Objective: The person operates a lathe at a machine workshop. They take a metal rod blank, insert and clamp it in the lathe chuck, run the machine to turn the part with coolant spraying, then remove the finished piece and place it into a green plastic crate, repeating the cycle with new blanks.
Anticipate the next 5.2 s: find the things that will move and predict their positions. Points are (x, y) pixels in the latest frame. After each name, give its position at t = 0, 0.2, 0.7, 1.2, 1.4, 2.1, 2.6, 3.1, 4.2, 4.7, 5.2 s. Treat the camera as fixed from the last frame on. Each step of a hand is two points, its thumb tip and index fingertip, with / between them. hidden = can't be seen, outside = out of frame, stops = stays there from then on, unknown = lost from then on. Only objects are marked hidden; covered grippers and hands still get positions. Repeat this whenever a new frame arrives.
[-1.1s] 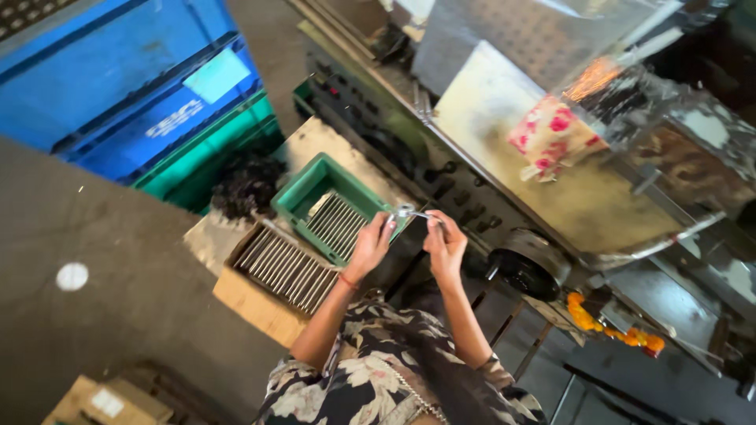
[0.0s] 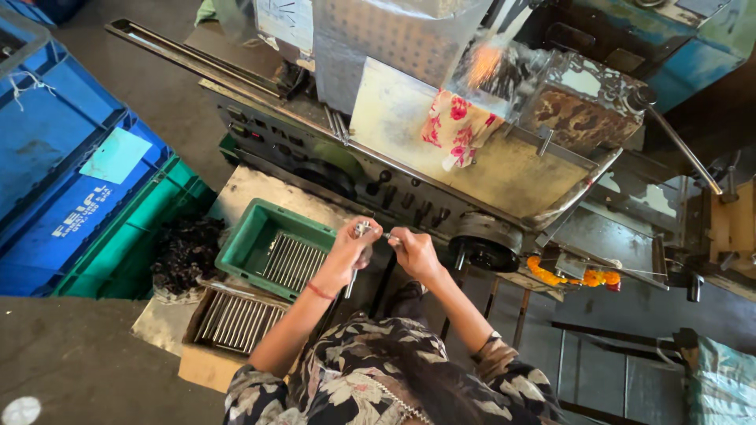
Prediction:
steel rod blank: (354, 267) (366, 244) (374, 263) (395, 240) (384, 245) (378, 247) (467, 197) (515, 151) (480, 84) (481, 68) (476, 59)
metal ring clamp with screw handle: (365, 228) (374, 235) (398, 229) (406, 228) (397, 226) (378, 219) (471, 193) (536, 171) (480, 56) (472, 43) (466, 37)
tailstock lever: (685, 151) (685, 151) (685, 151) (685, 151) (685, 151) (685, 151) (685, 151) (685, 151) (665, 160) (673, 154) (677, 150)
left hand: (379, 232)/(374, 232) (391, 236)/(383, 232) (410, 234)/(406, 231) (420, 230)/(413, 230) (408, 228)/(403, 229) (401, 228)/(402, 222) (478, 199)/(492, 191) (534, 171)/(542, 166) (494, 51)/(485, 44) (491, 46)/(476, 44) (489, 48)/(465, 44)
right hand: (391, 241)/(395, 234) (401, 246)/(402, 236) (417, 261)/(410, 266) (429, 255)/(426, 272) (417, 247)/(414, 268) (420, 234)/(415, 245) (487, 206)/(482, 216) (534, 191)/(533, 202) (700, 192)/(690, 213) (715, 185)/(705, 200) (719, 181)/(707, 198)

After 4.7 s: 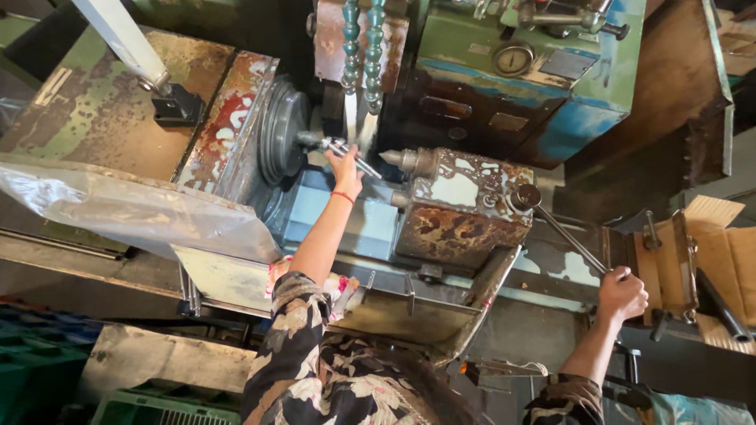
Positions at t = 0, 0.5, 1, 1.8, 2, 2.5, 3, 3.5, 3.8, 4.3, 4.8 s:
machined steel rod: (340, 151) (342, 155) (345, 155) (352, 154) (332, 231) (228, 364) (176, 410) outside outside outside hidden
metal ring clamp with screw handle: (332, 143) (324, 137) (327, 137) (309, 141) (303, 142) hidden hidden hidden hidden hidden hidden
metal ring clamp with screw handle: (324, 145) (319, 149) (321, 150) (322, 128) (335, 216) (231, 357) (175, 404) outside outside outside outside
left hand: (357, 139)/(341, 137) (356, 141)/(331, 136) (356, 140)/(331, 137) (353, 149)/(342, 136) (342, 233)/(345, 228) (249, 353)/(231, 360) (191, 383)/(196, 398) outside outside (214, 424)/outside outside
right hand: (628, 262)/(622, 274) (631, 260)/(624, 274) (628, 262)/(624, 275) (537, 368)/(532, 378) (490, 376)/(494, 377) (426, 352)/(418, 349) (214, 381)/(216, 395) (182, 421)/outside outside (192, 421)/(195, 411) (312, 414)/(311, 407)

